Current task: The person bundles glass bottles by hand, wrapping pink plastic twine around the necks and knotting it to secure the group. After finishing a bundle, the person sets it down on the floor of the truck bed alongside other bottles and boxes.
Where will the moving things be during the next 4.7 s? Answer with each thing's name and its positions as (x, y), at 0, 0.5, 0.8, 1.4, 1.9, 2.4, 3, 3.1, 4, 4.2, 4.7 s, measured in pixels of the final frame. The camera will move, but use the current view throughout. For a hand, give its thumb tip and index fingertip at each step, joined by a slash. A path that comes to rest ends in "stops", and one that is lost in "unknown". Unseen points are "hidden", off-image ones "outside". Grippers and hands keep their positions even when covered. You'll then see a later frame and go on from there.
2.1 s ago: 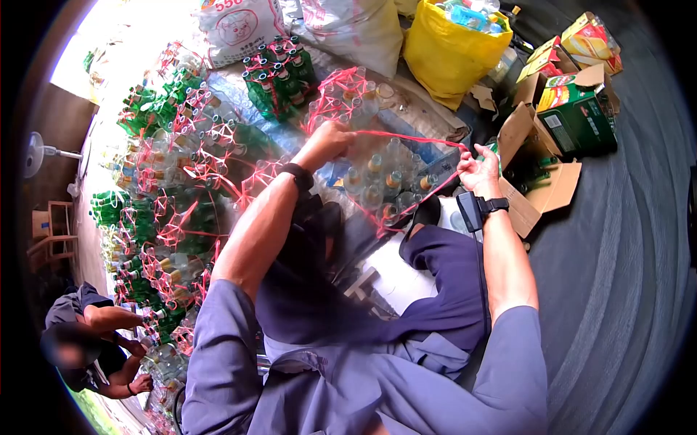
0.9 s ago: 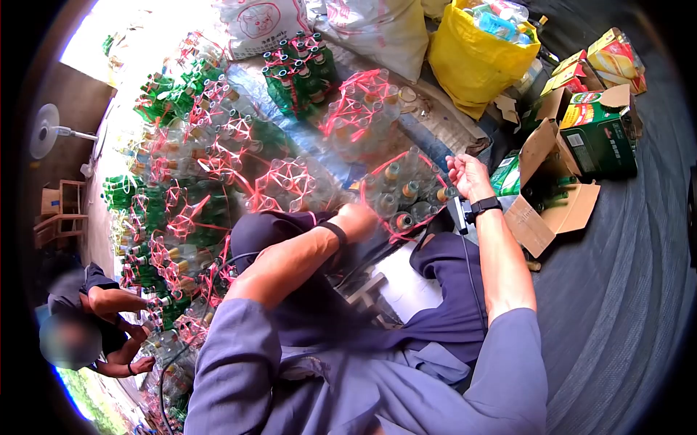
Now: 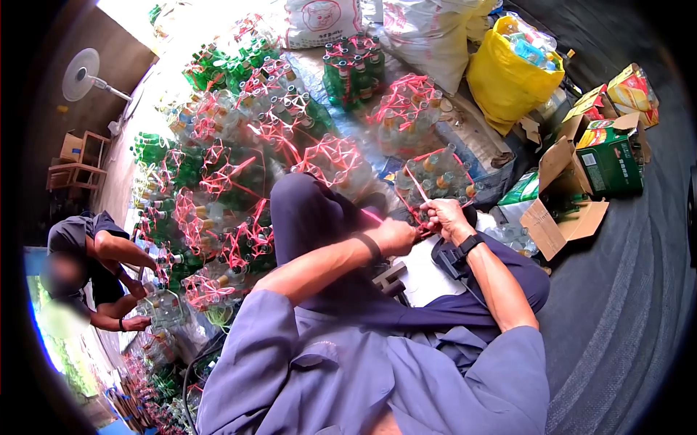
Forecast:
pink plastic twine: (419, 199) (421, 205) (427, 212) (428, 216) (430, 212) (448, 215) stops
left hand: (406, 243)/(404, 238) (409, 199)/(403, 198) (430, 188)/(420, 187) (423, 190)/(412, 182) (441, 215)/(437, 221) (451, 199)/(447, 213) (450, 200)/(445, 213) (448, 199)/(444, 213) (451, 200)/(446, 211) (449, 199)/(443, 210) (448, 199)/(449, 214)
right hand: (427, 200)/(423, 205) (427, 211)/(424, 216) (428, 216)/(429, 223) (439, 219)/(440, 227) (441, 230)/(442, 231) (437, 225)/(440, 230) (433, 224)/(435, 230) (432, 222)/(435, 230) (449, 214)/(446, 221) (453, 209)/(451, 218) (446, 210)/(437, 216)

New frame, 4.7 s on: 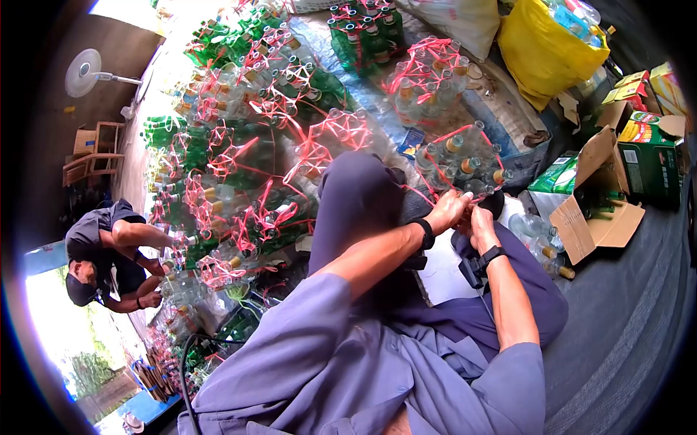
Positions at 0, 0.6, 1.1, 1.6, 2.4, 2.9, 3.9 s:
pink plastic twine: (472, 201) (472, 202) (472, 202) (473, 200) (470, 202) (465, 199) (442, 204)
left hand: (470, 188)/(471, 204) (471, 190)/(462, 205) (472, 190)/(464, 204) (473, 190)/(466, 202) (469, 189)/(463, 204) (466, 190)/(459, 202) (465, 199)/(453, 197)
right hand: (469, 197)/(459, 203) (455, 220)/(455, 225) (460, 214)/(459, 221) (478, 191)/(496, 182) (480, 192)/(487, 196) (477, 196)/(490, 195) (448, 139)/(454, 150)

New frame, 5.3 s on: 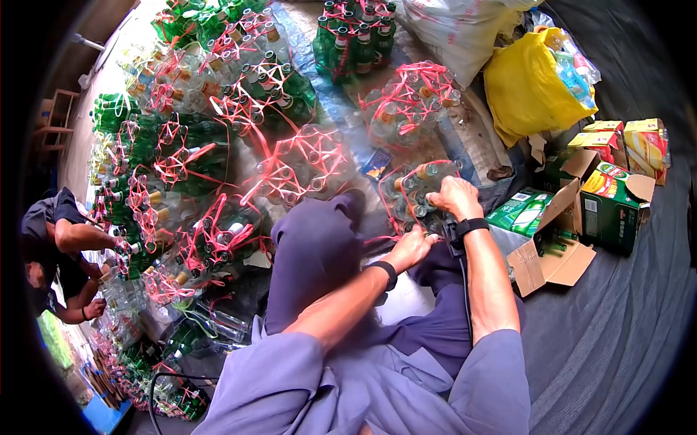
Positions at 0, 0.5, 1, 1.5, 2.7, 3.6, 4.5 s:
clear glass bottle: (442, 202) (436, 203) (438, 204) (494, 241) (508, 245) (504, 235) (463, 224)
right hand: (433, 195)/(446, 190) (437, 187)/(441, 193) (432, 193)/(435, 203) (511, 236)/(521, 238) (531, 248)/(537, 254) (539, 238)/(543, 240) (483, 218)/(495, 221)

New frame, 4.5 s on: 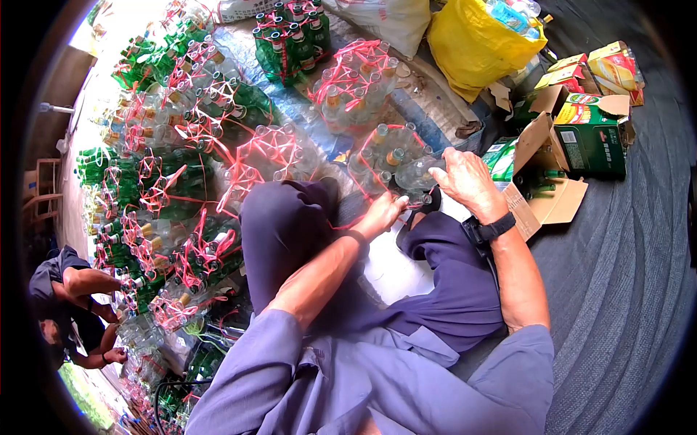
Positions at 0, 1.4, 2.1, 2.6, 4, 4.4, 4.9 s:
pink plastic twine: (372, 198) (375, 201) (370, 200) (373, 199) (389, 193) (390, 200) (386, 203)
clear glass bottle: (420, 175) (404, 175) (397, 176) (401, 170) hidden hidden hidden
left hand: (406, 194)/(401, 206) (407, 197)/(401, 200) (402, 190)/(403, 186) (408, 191)/(401, 197) (405, 206)/(402, 199) (404, 209)/(407, 203) (404, 216)/(400, 212)
right hand: (438, 164)/(453, 164) (399, 165)/(421, 129) (385, 179)/(407, 149) (393, 172)/(406, 152) (405, 197)/(402, 202) (400, 200)/(398, 205) (390, 202)/(392, 208)

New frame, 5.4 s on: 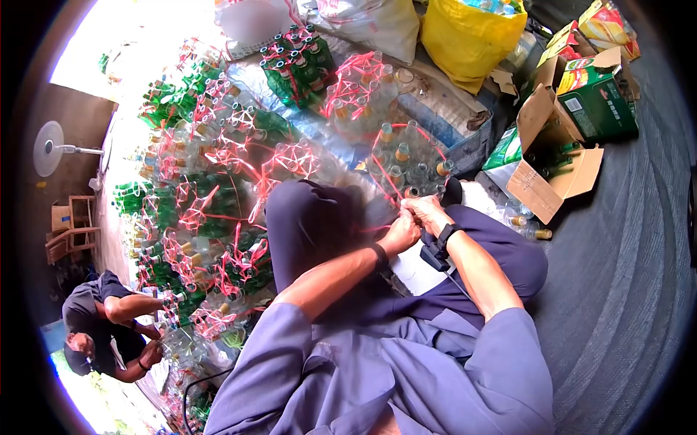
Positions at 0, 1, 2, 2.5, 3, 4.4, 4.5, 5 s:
pink plastic twine: (400, 199) (420, 198) (426, 206) (427, 208) (428, 202) (400, 203) (415, 203) (431, 206)
left hand: (415, 226)/(413, 221) (423, 192)/(423, 185) (421, 189)/(420, 188) (422, 191)/(420, 187) (421, 198)/(419, 193) (370, 171)/(379, 168) (407, 239)/(419, 228) (424, 206)/(429, 197)
right hand: (404, 199)/(403, 203) (419, 199)/(419, 205) (429, 202)/(431, 205) (433, 195)/(436, 200) (433, 195)/(436, 199) (434, 200)/(436, 202) stops

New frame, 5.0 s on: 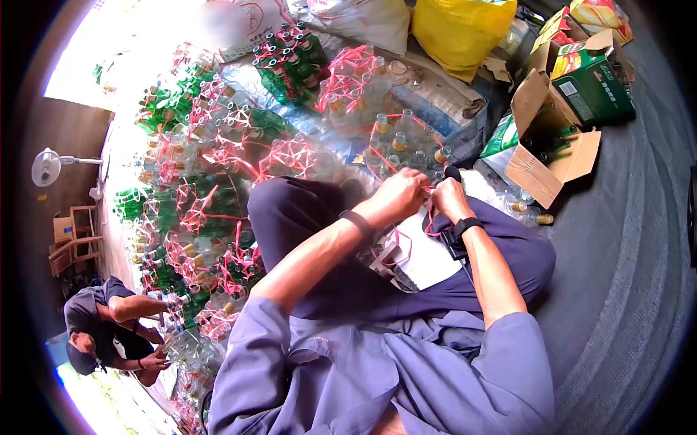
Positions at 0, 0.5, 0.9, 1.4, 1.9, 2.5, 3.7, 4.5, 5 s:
pink plastic twine: (429, 194) (428, 187) (429, 185) (438, 190) (443, 186) (442, 188) stops
left hand: (422, 193)/(426, 184) (413, 181)/(419, 173) (415, 181)/(419, 176) (426, 175)/(427, 171) (439, 167)/(445, 155) (434, 178)/(430, 174) (431, 175)/(425, 174) (441, 174)/(440, 164) (441, 174)/(443, 163)
right hand: (435, 189)/(437, 192) (442, 175)/(446, 182) (447, 162)/(451, 165) (447, 173)/(451, 177) (442, 170)/(448, 176) (443, 170)/(449, 175) (439, 171)/(444, 177) (444, 183)/(440, 177) (447, 175)/(447, 179)

